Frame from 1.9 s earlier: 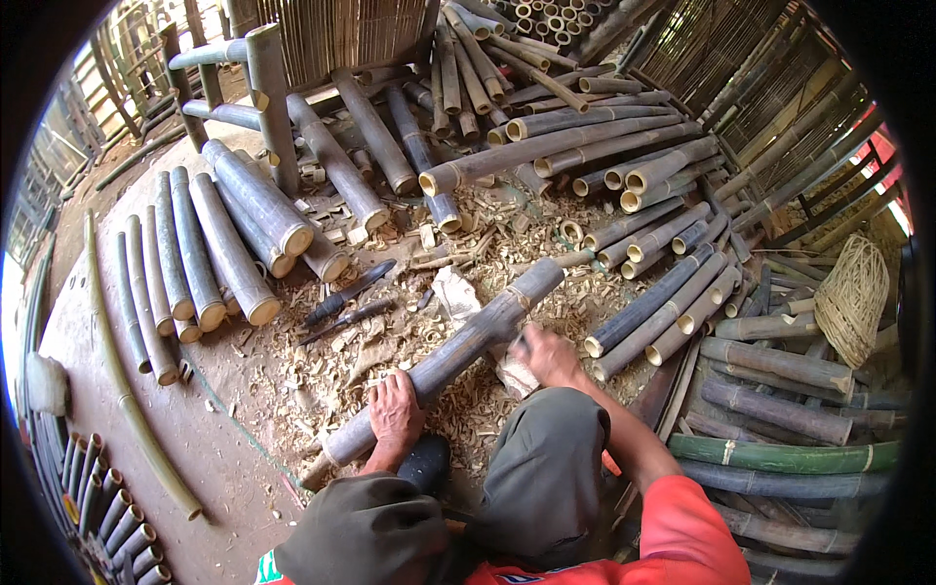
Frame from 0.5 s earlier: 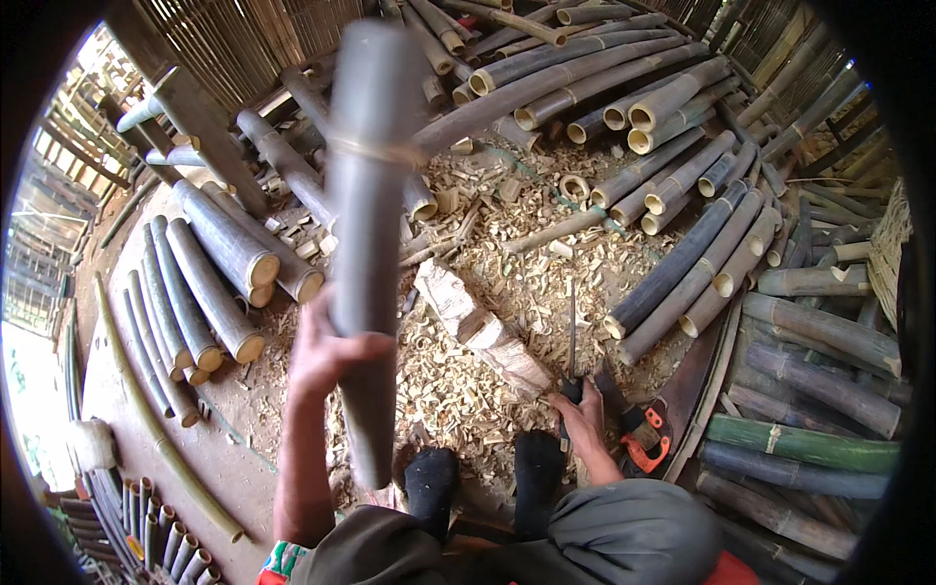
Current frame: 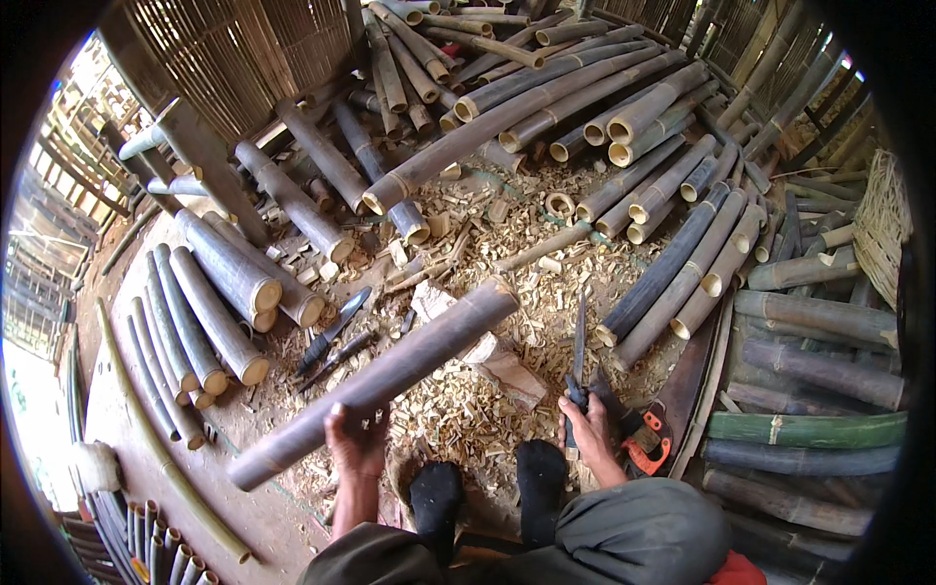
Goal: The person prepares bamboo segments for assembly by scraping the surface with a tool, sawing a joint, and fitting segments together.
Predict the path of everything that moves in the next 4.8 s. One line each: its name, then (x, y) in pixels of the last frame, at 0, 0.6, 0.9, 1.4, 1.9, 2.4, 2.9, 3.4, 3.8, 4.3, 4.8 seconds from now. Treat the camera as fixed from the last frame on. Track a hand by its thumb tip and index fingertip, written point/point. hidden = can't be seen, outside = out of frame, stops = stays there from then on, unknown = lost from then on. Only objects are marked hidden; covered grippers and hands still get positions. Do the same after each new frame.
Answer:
dark bamboo segment: (377, 383) (416, 395) (429, 398) (427, 399) (418, 400) (427, 395) (433, 373) (446, 327) (501, 397) stops
long narrow knife with black wrapped handle: (576, 373) (576, 363) (515, 354) (559, 303) (529, 321) (562, 297) (566, 261) stops
pale wooden support block: (483, 348) (483, 348) (483, 348) (483, 348) (483, 348) (483, 348) (483, 348) (481, 331) stops
left hand: (334, 409)/(348, 389) (404, 443)/(377, 400) (427, 434)/(399, 416) (430, 430)/(399, 420) (418, 440)/(395, 416) (423, 438)/(400, 414) (420, 426)/(403, 392) (474, 352)/(459, 337) (524, 420)/(506, 401) (457, 503)/(465, 495) (401, 519)/(402, 515)
right hand: (561, 398)/(567, 397) (568, 377)/(573, 383) (529, 377)/(546, 371) (562, 312)/(571, 317) (542, 334)/(552, 333) (567, 316)/(577, 324) (556, 290)/(582, 264) (525, 346)/(515, 304) (539, 347)/(545, 305) (573, 508)/(580, 490) (516, 511)/(544, 476)

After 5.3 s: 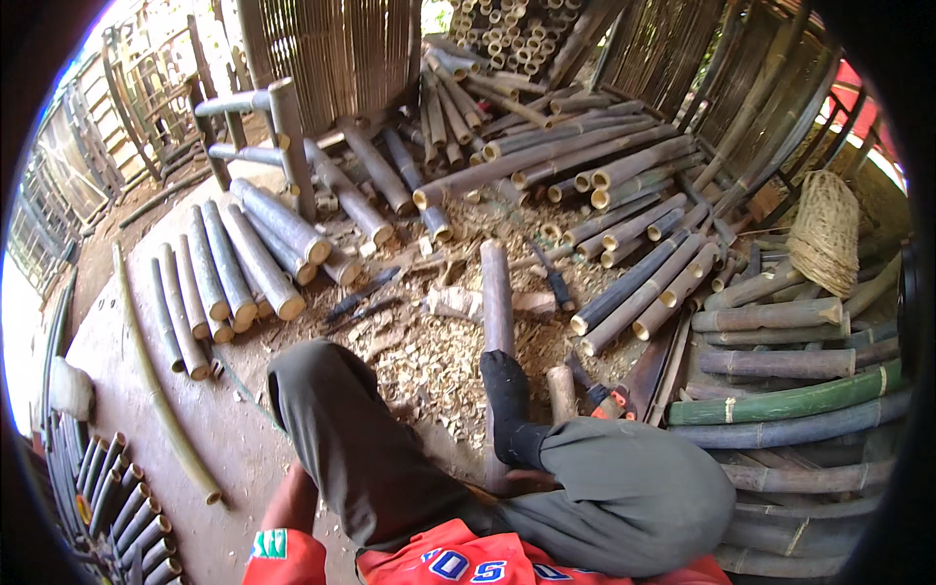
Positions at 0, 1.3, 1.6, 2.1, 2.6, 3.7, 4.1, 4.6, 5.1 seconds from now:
broad-bladed machete: (363, 292) (454, 268) (453, 274) (451, 273) (457, 272) (421, 299) (436, 299) (430, 306) (455, 289)
frayed pale wooden club: (563, 398) (576, 274) (561, 245) (535, 249) (539, 261) (537, 364) stops
left hand: (342, 408)/(337, 408) (442, 269)/(435, 258) (438, 275)/(435, 262) (428, 266)/(428, 261) (430, 260)/(428, 258) (438, 315)/(431, 319) (445, 316)/(438, 320) (435, 321)/(427, 325) (454, 284)/(440, 288)
right hand: (527, 460)/(545, 435) (574, 312)/(579, 303) (566, 284)/(578, 265) (557, 265)/(542, 242) (557, 256)/(547, 241) (529, 383)/(546, 374) (485, 351)/(512, 348) (493, 359)/(516, 355) (532, 450)/(548, 431)

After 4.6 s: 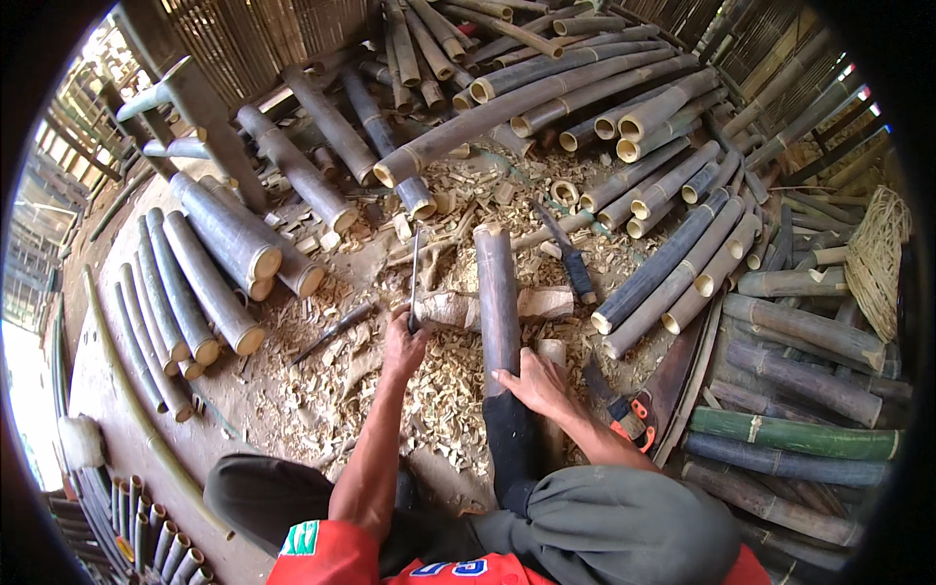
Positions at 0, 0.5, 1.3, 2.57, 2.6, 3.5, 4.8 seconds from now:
dark bamboo segment: (502, 358) (496, 322) stops
broad-bladed machete: (412, 297) (440, 283) (456, 290) (454, 291) (455, 290) (459, 295) (452, 354)
frayed pale wooden club: (551, 383) (551, 383) (606, 326) (555, 271) (569, 248) (527, 299) (608, 300)
left hand: (420, 322)/(411, 327) (436, 292)/(419, 291) (448, 296)/(417, 301) (449, 300)/(417, 292) (449, 299)/(417, 292) (447, 306)/(410, 304) (425, 363)/(415, 353)
right hand: (494, 372)/(521, 359) (541, 459)/(559, 433) (609, 379)/(608, 336) (564, 301)/(563, 255) (575, 280)/(575, 233) (541, 326)/(548, 286) (604, 339)/(604, 304)

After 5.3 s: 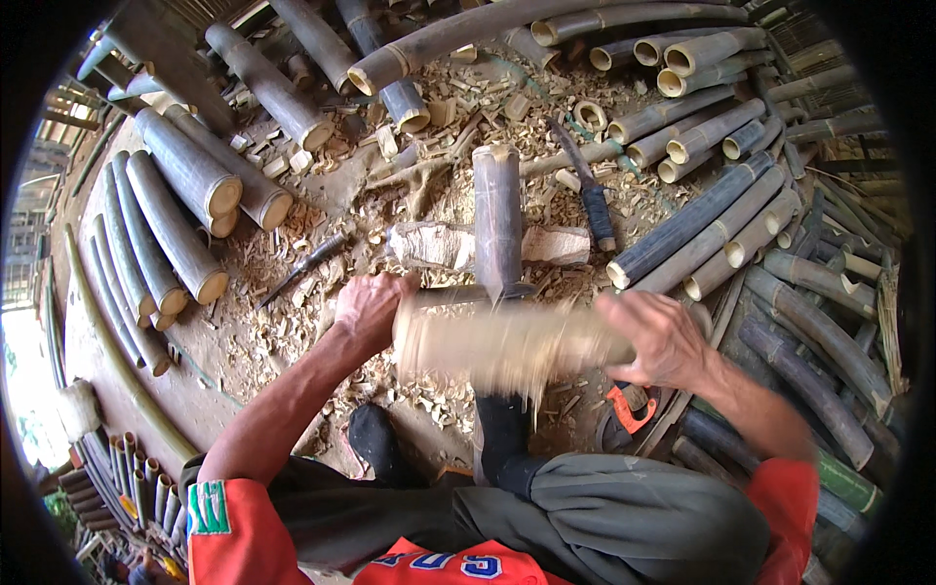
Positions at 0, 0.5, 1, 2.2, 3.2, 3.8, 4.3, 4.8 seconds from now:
broad-bladed machete: (442, 295) (440, 290) (448, 286) (419, 285) (445, 228) (447, 229) (443, 231) (444, 237)
frayed pale wooden club: (541, 339) (568, 286) (564, 378) (582, 259) (623, 201) (560, 240) (568, 217) (562, 211)
left hand: (400, 299)/(399, 292) (401, 290)/(401, 283) (403, 287)/(405, 281) (414, 281)/(413, 261) (442, 240)/(395, 242) (442, 239)/(400, 237) (437, 243)/(396, 240) (435, 253)/(399, 257)
right hand: (608, 342)/(607, 298) (604, 304)/(588, 269) (602, 320)/(582, 296) (628, 270)/(620, 222) (608, 291)/(632, 228) (585, 288)/(593, 242) (590, 274)/(594, 211) (574, 277)/(584, 214)

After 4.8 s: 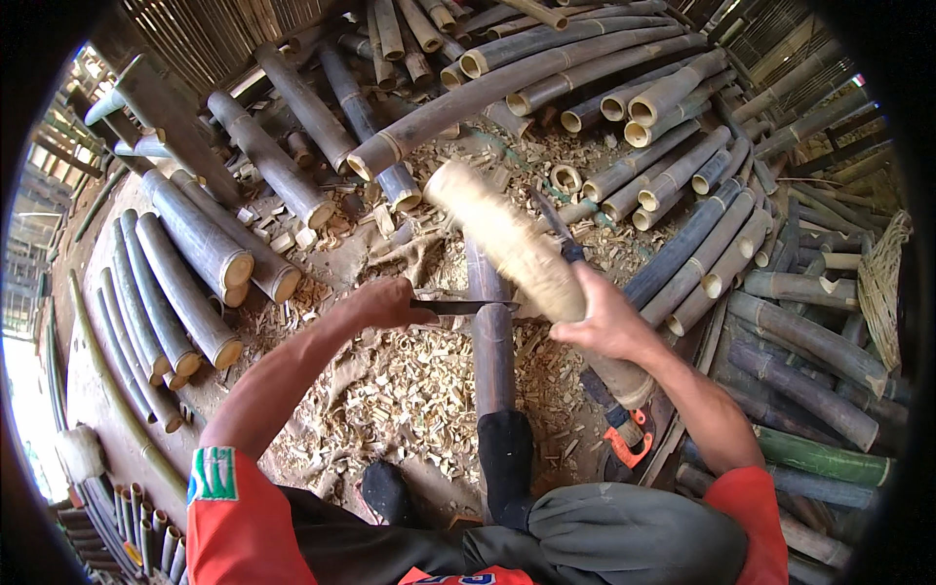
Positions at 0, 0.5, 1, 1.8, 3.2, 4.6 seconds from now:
broad-bladed machete: (442, 307) (445, 358) (448, 359) (441, 349) (436, 338) (428, 310)
frayed pale wooden club: (544, 278) (597, 284) (591, 287) (561, 337) (549, 362) (552, 293)
left hand: (434, 322)/(402, 326) (420, 359)/(411, 352) (423, 363)/(409, 352) (404, 350)/(400, 351) (407, 336)/(409, 332) (417, 322)/(386, 321)
right hand: (559, 336)/(564, 278) (596, 331)/(596, 282) (586, 341)/(592, 290) (589, 350)/(569, 317) (581, 367)/(554, 331) (551, 348)/(565, 291)

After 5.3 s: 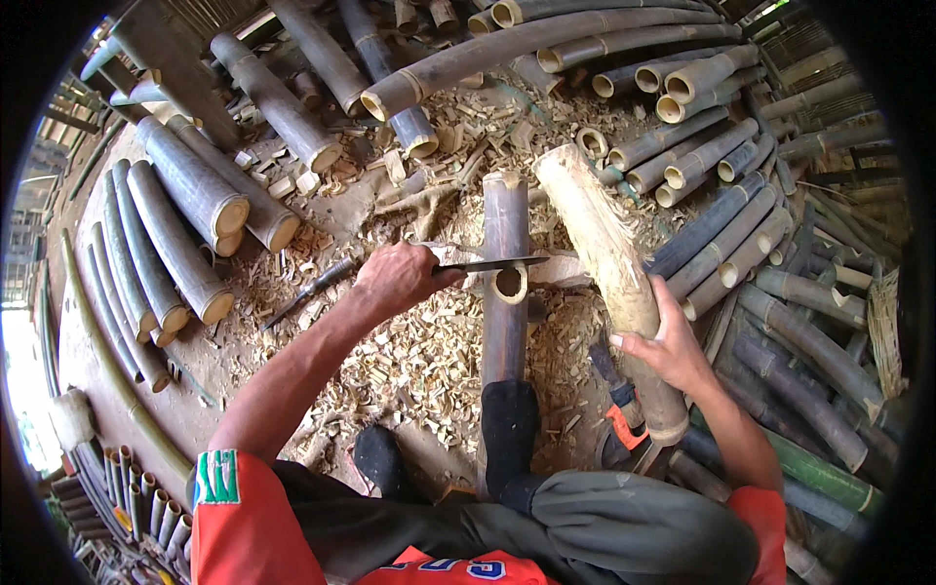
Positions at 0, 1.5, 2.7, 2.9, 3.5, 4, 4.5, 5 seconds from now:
broad-bladed machete: (465, 266) (430, 299) (344, 231) (343, 239) (337, 245) stops
frayed pale wooden club: (622, 285) (565, 318) (559, 418) stops
short curved carving knife: (610, 376) (610, 376) (610, 376) (610, 376) (610, 376) (610, 376) (629, 351) (542, 310)
left hand: (461, 279)/(422, 284) (393, 303)/(386, 287) (337, 249)/(336, 256) (334, 252)/(332, 259) (361, 309)/(362, 304) (445, 317)/(441, 300) (521, 349)/(524, 323) (565, 383)/(610, 338)
right hand: (613, 342)/(633, 279) (596, 335)/(579, 291) (563, 396)/(553, 395) (573, 419)/(573, 418) (540, 298)/(554, 293) (662, 269)/(655, 274) (618, 372)/(624, 354) (547, 343)/(556, 325)

